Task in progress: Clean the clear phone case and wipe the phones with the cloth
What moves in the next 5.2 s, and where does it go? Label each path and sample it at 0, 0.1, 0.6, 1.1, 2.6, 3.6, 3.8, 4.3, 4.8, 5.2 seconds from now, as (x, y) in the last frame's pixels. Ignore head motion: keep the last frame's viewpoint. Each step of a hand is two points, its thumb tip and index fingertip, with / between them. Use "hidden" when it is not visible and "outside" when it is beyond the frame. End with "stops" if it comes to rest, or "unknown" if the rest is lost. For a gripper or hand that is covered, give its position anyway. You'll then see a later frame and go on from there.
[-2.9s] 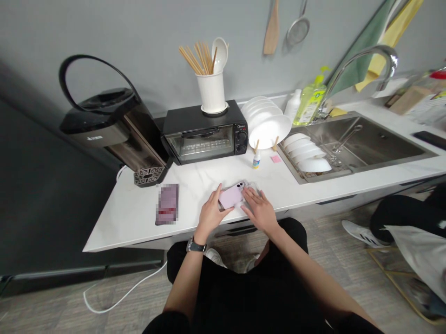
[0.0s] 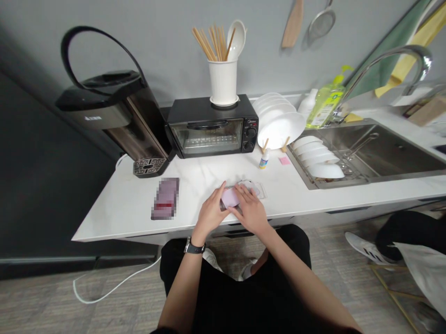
light grey cloth: (244, 190) (230, 200) (230, 198) (234, 197) (239, 198) (230, 198) (236, 197) (227, 199) (229, 197) (244, 189)
left hand: (230, 207)/(227, 182) (227, 206)/(227, 182) (228, 207)/(226, 182) (227, 206)/(225, 182) (230, 206)/(224, 180) (221, 205)/(224, 181) (228, 206)/(224, 181) (225, 204)/(221, 180) (227, 206)/(222, 180) (232, 205)/(223, 180)
right hand: (229, 210)/(231, 190) (221, 220)/(221, 199) (220, 219)/(219, 199) (222, 218)/(223, 196) (232, 216)/(230, 196) (216, 229)/(217, 206) (226, 214)/(226, 192) (220, 218)/(219, 197) (220, 215)/(222, 195) (238, 202)/(235, 189)

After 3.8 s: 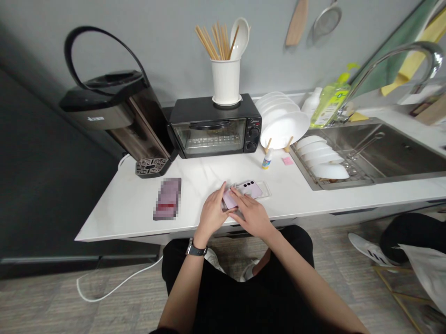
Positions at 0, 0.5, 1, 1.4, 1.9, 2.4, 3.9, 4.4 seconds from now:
light grey cloth: (238, 198) (229, 199) (231, 197) (246, 189) (265, 190) (269, 182) (235, 192) (233, 194)
left hand: (230, 206)/(226, 181) (227, 205)/(224, 180) (229, 206)/(224, 180) (234, 206)/(225, 180) (234, 202)/(224, 181) (233, 198)/(230, 192) (231, 200)/(231, 199) (230, 201)/(231, 200)
right hand: (228, 215)/(228, 192) (222, 218)/(221, 198) (223, 215)/(224, 195) (240, 202)/(237, 189) (270, 191)/(263, 180) (278, 185)/(272, 176) (244, 198)/(230, 186) (244, 200)/(228, 188)

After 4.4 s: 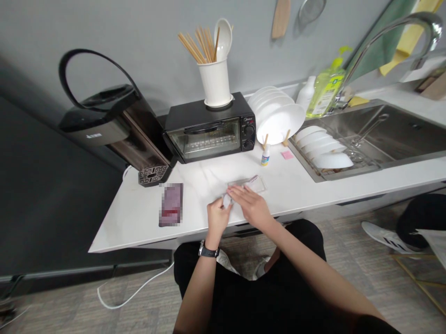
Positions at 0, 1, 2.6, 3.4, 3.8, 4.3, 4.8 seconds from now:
lilac smartphone: (240, 188) (240, 189) (245, 193) (244, 193) (245, 194) stops
light grey cloth: (233, 195) (239, 189) (241, 206) (233, 204) (225, 206) (230, 206) (229, 210)
left hand: (232, 202)/(233, 201) (233, 200)/(233, 199) (234, 208)/(241, 206) (234, 206)/(234, 210) stops
right hand: (245, 200)/(228, 189) (249, 197)/(235, 184) (236, 222)/(241, 189) (234, 218)/(234, 191) (225, 226)/(229, 196) (226, 222)/(229, 195) (223, 222)/(225, 196)

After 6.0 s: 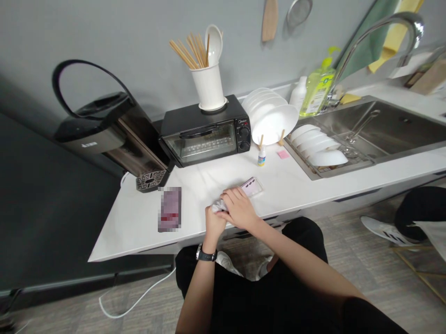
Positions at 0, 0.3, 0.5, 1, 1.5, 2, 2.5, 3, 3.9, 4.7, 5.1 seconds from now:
light grey cloth: (221, 205) (253, 188) (224, 203) (238, 194) (249, 187) (247, 189) (235, 196) (262, 181) (244, 189) (233, 198) (232, 196)
left hand: (229, 208)/(227, 216) (235, 203)/(235, 203) (229, 204)/(228, 213) (233, 202)/(232, 209) (234, 202)/(232, 210) (233, 203)/(231, 211) (230, 203)/(228, 209) (232, 189)/(228, 185) (241, 199)/(244, 201) (239, 201)/(243, 200) (240, 200)/(243, 194)
right hand: (215, 214)/(220, 201) (242, 185)/(245, 188) (225, 197)/(228, 198) (237, 188)/(237, 193) (247, 180)/(247, 187) (242, 186)/(241, 188) (236, 194)/(233, 191) (274, 171)/(272, 183) (236, 192)/(234, 188) (229, 199)/(225, 199) (229, 184)/(235, 192)

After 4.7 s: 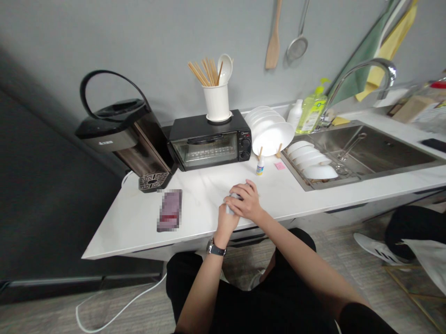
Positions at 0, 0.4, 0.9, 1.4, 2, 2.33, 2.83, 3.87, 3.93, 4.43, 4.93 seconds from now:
right hand: (229, 202)/(226, 201) (231, 187)/(235, 195) (227, 191)/(233, 195) (240, 199)/(231, 187) (224, 187)/(231, 195) (229, 183)/(235, 193) (223, 193)/(231, 199) (226, 189)/(232, 196) (226, 189)/(233, 196) (238, 178)/(239, 192) (226, 194)/(231, 199)

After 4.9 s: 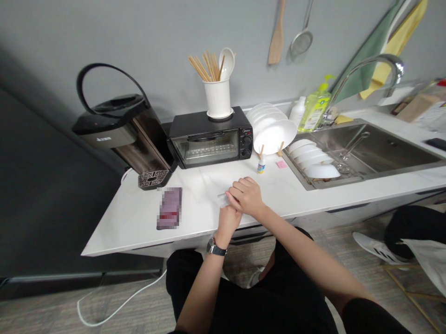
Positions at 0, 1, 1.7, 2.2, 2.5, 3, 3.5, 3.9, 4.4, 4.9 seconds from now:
right hand: (226, 192)/(231, 197) (233, 196)/(231, 191) (236, 197)/(234, 195) (242, 183)/(235, 184) (236, 192)/(234, 192) (227, 181)/(237, 191) (225, 189)/(232, 194) (230, 188)/(237, 195) (232, 187)/(234, 194) (221, 192)/(228, 196)

